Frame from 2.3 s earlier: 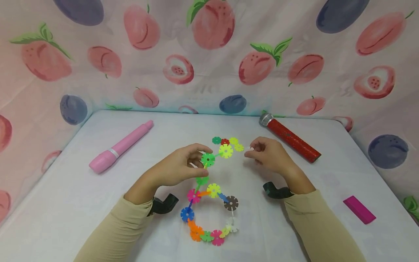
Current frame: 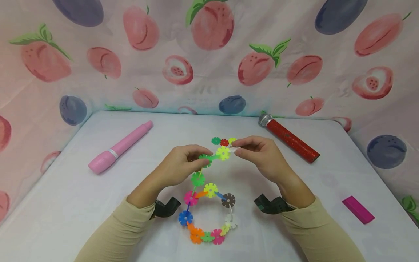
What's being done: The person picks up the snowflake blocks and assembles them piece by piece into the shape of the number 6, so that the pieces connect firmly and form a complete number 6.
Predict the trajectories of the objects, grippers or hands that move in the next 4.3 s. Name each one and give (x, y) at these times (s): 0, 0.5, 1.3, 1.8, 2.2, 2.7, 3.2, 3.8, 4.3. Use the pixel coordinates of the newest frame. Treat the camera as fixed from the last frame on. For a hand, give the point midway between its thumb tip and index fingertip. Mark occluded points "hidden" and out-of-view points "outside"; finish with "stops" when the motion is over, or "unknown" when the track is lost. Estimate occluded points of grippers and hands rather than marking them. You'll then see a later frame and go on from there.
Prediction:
multicolored snowflake block assembly: (211, 190) (210, 191) (209, 192) (206, 192) (207, 192) (218, 198) (217, 200) stops
white snowflake block: (233, 149) (231, 149) (230, 153) (226, 153) (218, 144) (220, 149) (223, 151) (221, 152) (225, 156)
yellow snowflake block: (238, 148) (238, 148) (238, 148) (238, 148) (238, 148) (237, 149) (239, 154) (242, 159) (234, 149)
left hand: (212, 160) (214, 160) (214, 164) (217, 158) (211, 150) (214, 157) (215, 160) stops
right hand: (236, 149) (236, 146) (234, 150) (230, 151) (241, 146) (239, 154) (239, 157) (241, 158) (238, 146)

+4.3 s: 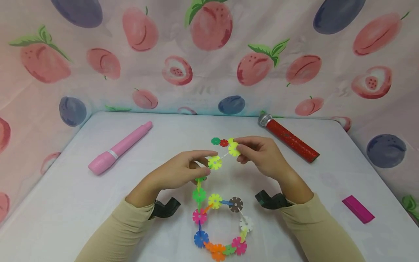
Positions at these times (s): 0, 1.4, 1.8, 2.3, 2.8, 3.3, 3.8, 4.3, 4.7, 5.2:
multicolored snowflake block assembly: (215, 201) (220, 205) (216, 201) (211, 199) (210, 199) (209, 200) (207, 201) stops
white snowflake block: (224, 156) (224, 159) (221, 157) (218, 156) (215, 156) (215, 157) (211, 158) stops
yellow snowflake block: (234, 149) (231, 154) (230, 151) (225, 151) (223, 151) (223, 152) (218, 151) stops
yellow snowflake block: (232, 140) (232, 140) (232, 140) (232, 140) (233, 143) (239, 157) (239, 159) (232, 150) (227, 149) (224, 149)
left hand: (215, 163) (217, 166) (215, 163) (210, 159) (209, 161) (208, 164) (206, 163) (211, 155) stops
right hand: (237, 146) (233, 151) (238, 144) (238, 147) (233, 149) (240, 156) (240, 160) (233, 153) (231, 151) (229, 150)

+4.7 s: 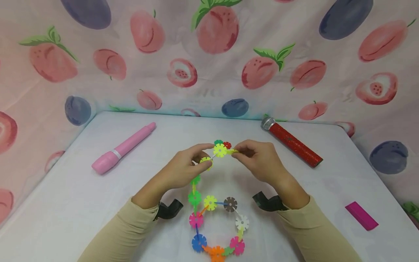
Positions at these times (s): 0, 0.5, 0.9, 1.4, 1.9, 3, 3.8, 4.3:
white snowflake block: (213, 156) (213, 158) (212, 161) (210, 159) stops
yellow snowflake block: (220, 151) (219, 152) (218, 153) (216, 152) (213, 152) (212, 155) stops
yellow snowflake block: (232, 151) (229, 152) (228, 153) (227, 152) (223, 151) (223, 155) stops
red snowflake block: (227, 146) (227, 146) (227, 146) (227, 146) (227, 145) (235, 167) (236, 156) (233, 157)
right hand: (234, 154) (233, 153) (230, 156) (228, 154) (229, 149) (235, 166) (238, 155) (238, 155)

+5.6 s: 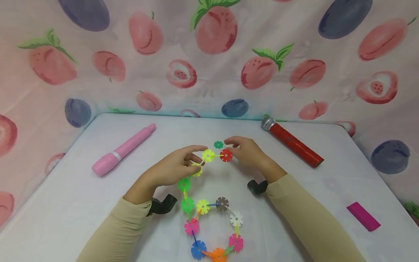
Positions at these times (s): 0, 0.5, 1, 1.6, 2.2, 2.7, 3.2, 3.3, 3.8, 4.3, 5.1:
dark green snowflake block: (219, 145) (218, 146) (233, 157) (241, 164) (239, 160) (238, 159) (239, 158) (238, 159) (237, 161) (236, 164) (238, 157)
right hand: (228, 146) (224, 149) (236, 161) (242, 164) (243, 163) (240, 161) (241, 160) (241, 160) (239, 162) (236, 163) (240, 158)

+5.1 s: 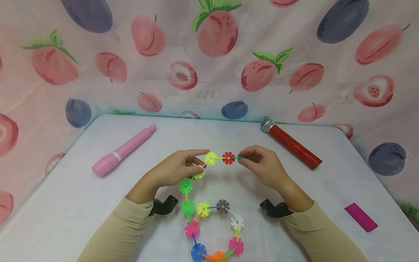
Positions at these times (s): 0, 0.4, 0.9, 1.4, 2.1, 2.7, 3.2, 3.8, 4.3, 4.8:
multicolored snowflake block assembly: (204, 210) (204, 209) (207, 209) (208, 201) (204, 199) (204, 199) (211, 196) stops
yellow snowflake block: (220, 158) (221, 158) (225, 157) (216, 150) (216, 160) (217, 160) (219, 156) stops
red snowflake block: (228, 158) (229, 158) (232, 156) (223, 149) (222, 160) (223, 160) (225, 157) stops
dark green snowflake block: (238, 157) (239, 157) (242, 156) (231, 147) (230, 159) (231, 160) (233, 158) (234, 156) stops
left hand: (208, 160) (209, 160) (210, 164) (205, 163) (201, 165) (197, 172) (199, 169) (194, 172) stops
right hand: (240, 159) (241, 158) (245, 154) (244, 155) (240, 160) (234, 165) (236, 164) stops

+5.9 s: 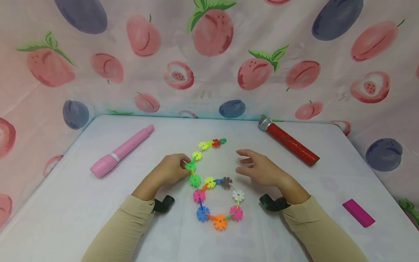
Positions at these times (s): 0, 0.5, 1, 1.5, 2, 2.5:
white snowflake block: (200, 151) (200, 151) (200, 151) (200, 151) (204, 152) (209, 154)
yellow snowflake block: (204, 146) (204, 146) (204, 146) (204, 146) (209, 148) (215, 150)
yellow snowflake block: (210, 144) (211, 145) (211, 145) (211, 145) (215, 148) (221, 150)
red snowflake block: (216, 143) (217, 144) (217, 144) (217, 144) (221, 148) (227, 151)
dark green snowflake block: (223, 141) (223, 142) (223, 142) (224, 142) (229, 147) (235, 151)
left hand: (191, 167) (194, 157) (198, 158) stops
right hand: (237, 160) (240, 155) (238, 148) (225, 141) (230, 146) (237, 152)

